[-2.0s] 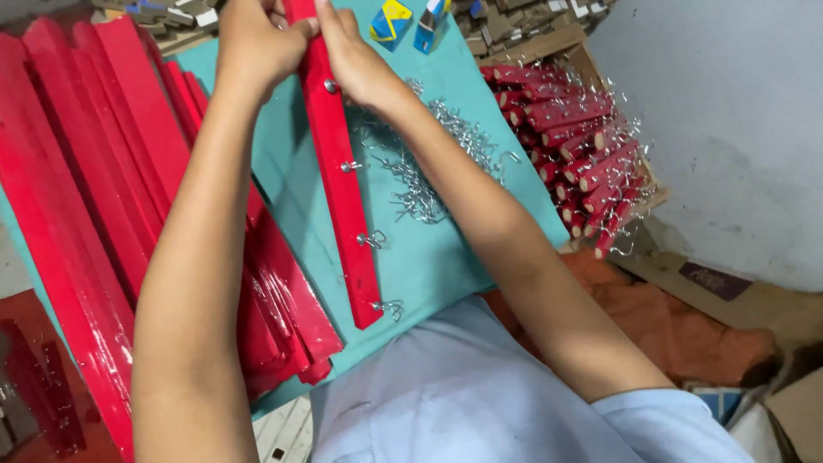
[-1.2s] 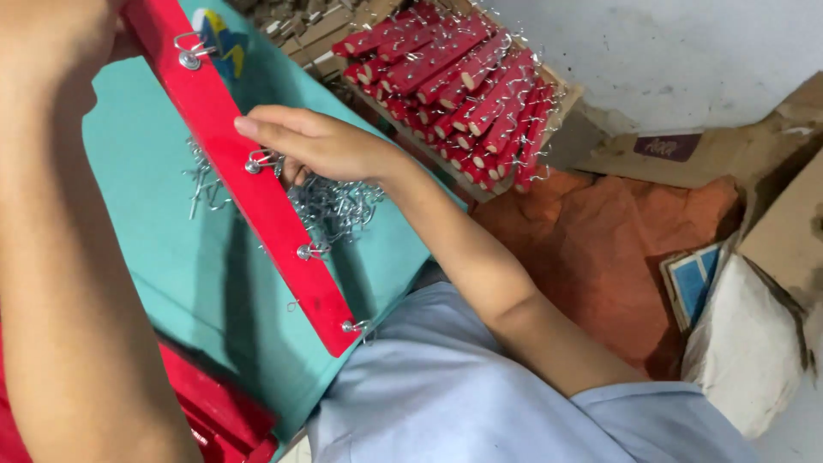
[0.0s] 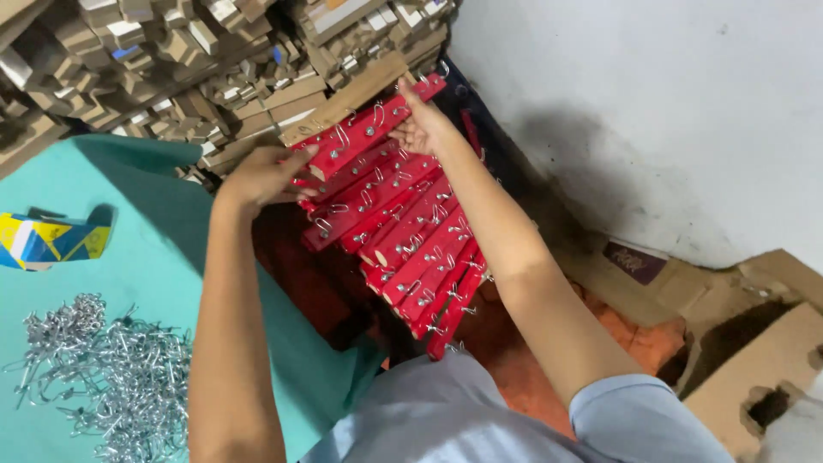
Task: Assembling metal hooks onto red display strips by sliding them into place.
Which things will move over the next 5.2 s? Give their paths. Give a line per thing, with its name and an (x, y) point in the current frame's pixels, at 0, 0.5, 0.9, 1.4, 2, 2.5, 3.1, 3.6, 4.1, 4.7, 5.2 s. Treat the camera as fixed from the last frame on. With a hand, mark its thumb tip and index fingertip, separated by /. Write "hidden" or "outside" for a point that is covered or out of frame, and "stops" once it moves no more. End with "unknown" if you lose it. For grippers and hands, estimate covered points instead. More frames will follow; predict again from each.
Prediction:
red strip with metal hooks: (375, 125) (350, 144) (353, 140) (258, 224) hidden hidden hidden hidden hidden hidden hidden
small metal screw eye: hidden hidden hidden hidden hidden hidden hidden hidden hidden (17, 306) outside
left hand: (308, 152)/(306, 170) (299, 167)/(296, 161) (293, 164)/(288, 159) (279, 261)/(288, 259) outside outside outside outside outside outside outside
right hand: (400, 81)/(395, 118) (376, 118)/(387, 134) (400, 127)/(398, 141) (306, 228)/(316, 250) outside outside outside outside (14, 308)/outside (17, 298)/outside outside

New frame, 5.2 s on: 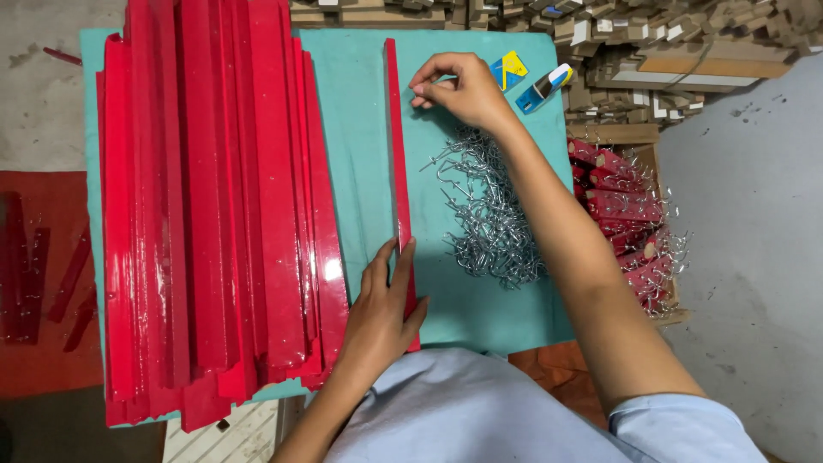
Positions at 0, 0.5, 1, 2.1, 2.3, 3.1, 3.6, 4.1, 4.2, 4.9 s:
small metal screw eye: (410, 90) (398, 89) (391, 88) (391, 93) stops

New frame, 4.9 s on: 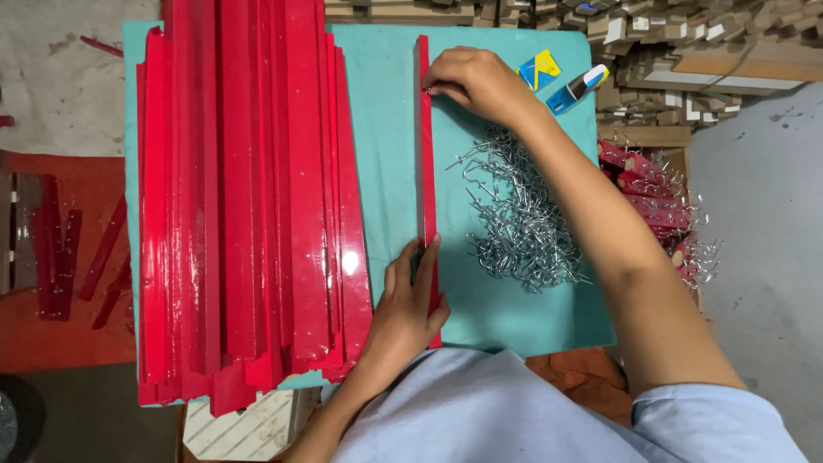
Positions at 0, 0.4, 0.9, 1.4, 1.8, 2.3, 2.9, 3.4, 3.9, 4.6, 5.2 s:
small metal screw eye: hidden hidden hidden hidden hidden hidden (480, 147) (434, 266) (432, 269) stops
left hand: (442, 301)/(436, 241) (442, 299)/(436, 239) (440, 298)/(432, 239) (439, 298)/(431, 238) (440, 298)/(434, 238) (437, 297)/(430, 239) (445, 307)/(412, 249) (443, 305)/(417, 254) stops
right hand: (436, 91)/(430, 82) (431, 89)/(439, 92) (429, 87)/(426, 77) (435, 93)/(426, 81) (429, 86)/(440, 86) (477, 113)/(475, 102) (492, 141)/(487, 131) (436, 271)/(434, 264) (431, 275)/(440, 276) stops

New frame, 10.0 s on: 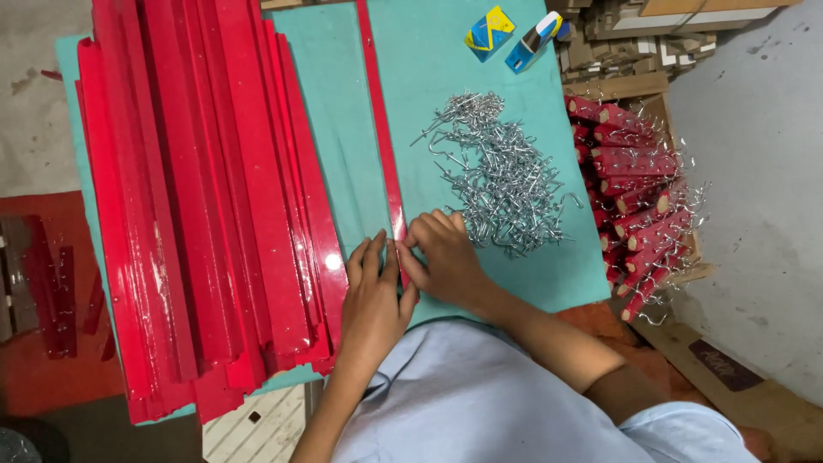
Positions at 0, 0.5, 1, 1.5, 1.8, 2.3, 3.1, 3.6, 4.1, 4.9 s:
red wooden strip: (385, 144) (383, 142) (384, 140) (375, 153) (376, 158) stops
small metal screw eye: (399, 242) (399, 245) (400, 238) (376, 252) stops
metal screw hook: hidden hidden hidden (431, 148) (440, 174) (411, 267) (412, 275) hidden hidden (402, 286)
metal screw hook: hidden hidden hidden hidden hidden hidden hidden hidden (466, 208) (409, 264)
left hand: (416, 283)/(391, 245) (418, 279)/(392, 247) (413, 279)/(390, 250) (393, 274)/(373, 268) (400, 278)/(379, 273) (408, 302)/(377, 252) (407, 308)/(378, 248) (429, 327)/(407, 267) (432, 334)/(408, 267) (403, 273)/(402, 255)
right hand: (395, 247)/(410, 248) (397, 248)/(404, 248) (403, 236)/(414, 237) (442, 154)/(448, 152) (439, 194)/(437, 180) (416, 277)/(417, 277) (415, 281)/(412, 280) (433, 280)/(430, 263) (477, 213)/(479, 208) (422, 277)/(432, 269)

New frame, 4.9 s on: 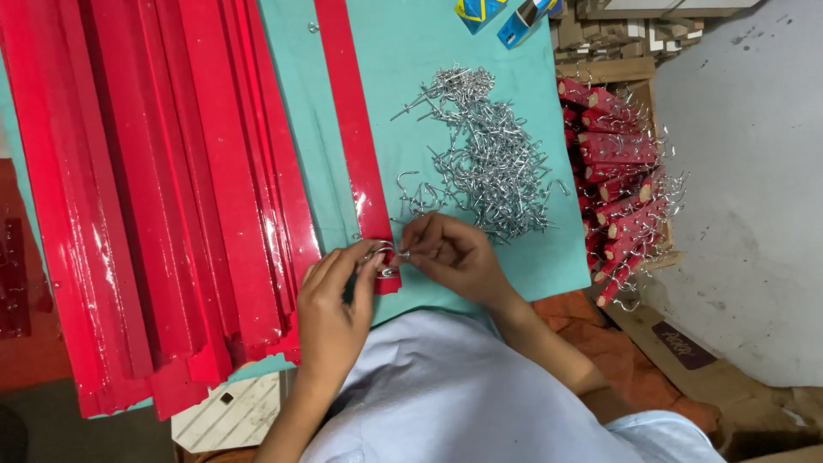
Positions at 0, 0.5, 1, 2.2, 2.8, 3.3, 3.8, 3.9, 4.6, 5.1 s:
metal screw hook: (390, 251) (383, 229) (376, 187) hidden (392, 199) (383, 201) (375, 203) stops
metal screw hook: hidden hidden hidden hidden hidden hidden (401, 169) (401, 160) (382, 137) (363, 117)
left hand: (383, 259)/(383, 240) (369, 223)/(374, 192) (339, 237)/(356, 183) (348, 249)/(379, 186) (349, 253)/(376, 182) (347, 255)/(373, 185) (376, 221)/(375, 167) (392, 204)/(380, 153) (349, 177)/(336, 137) (338, 190)/(333, 112)
right hand: (404, 263)/(415, 254) (386, 230)/(381, 220) (378, 196)/(375, 184) (368, 201)/(370, 201) (378, 205)/(383, 207) (411, 187)/(405, 172) (415, 162)/(412, 158) (412, 155)/(410, 154) (387, 128)/(377, 123) (367, 113)/(370, 112)

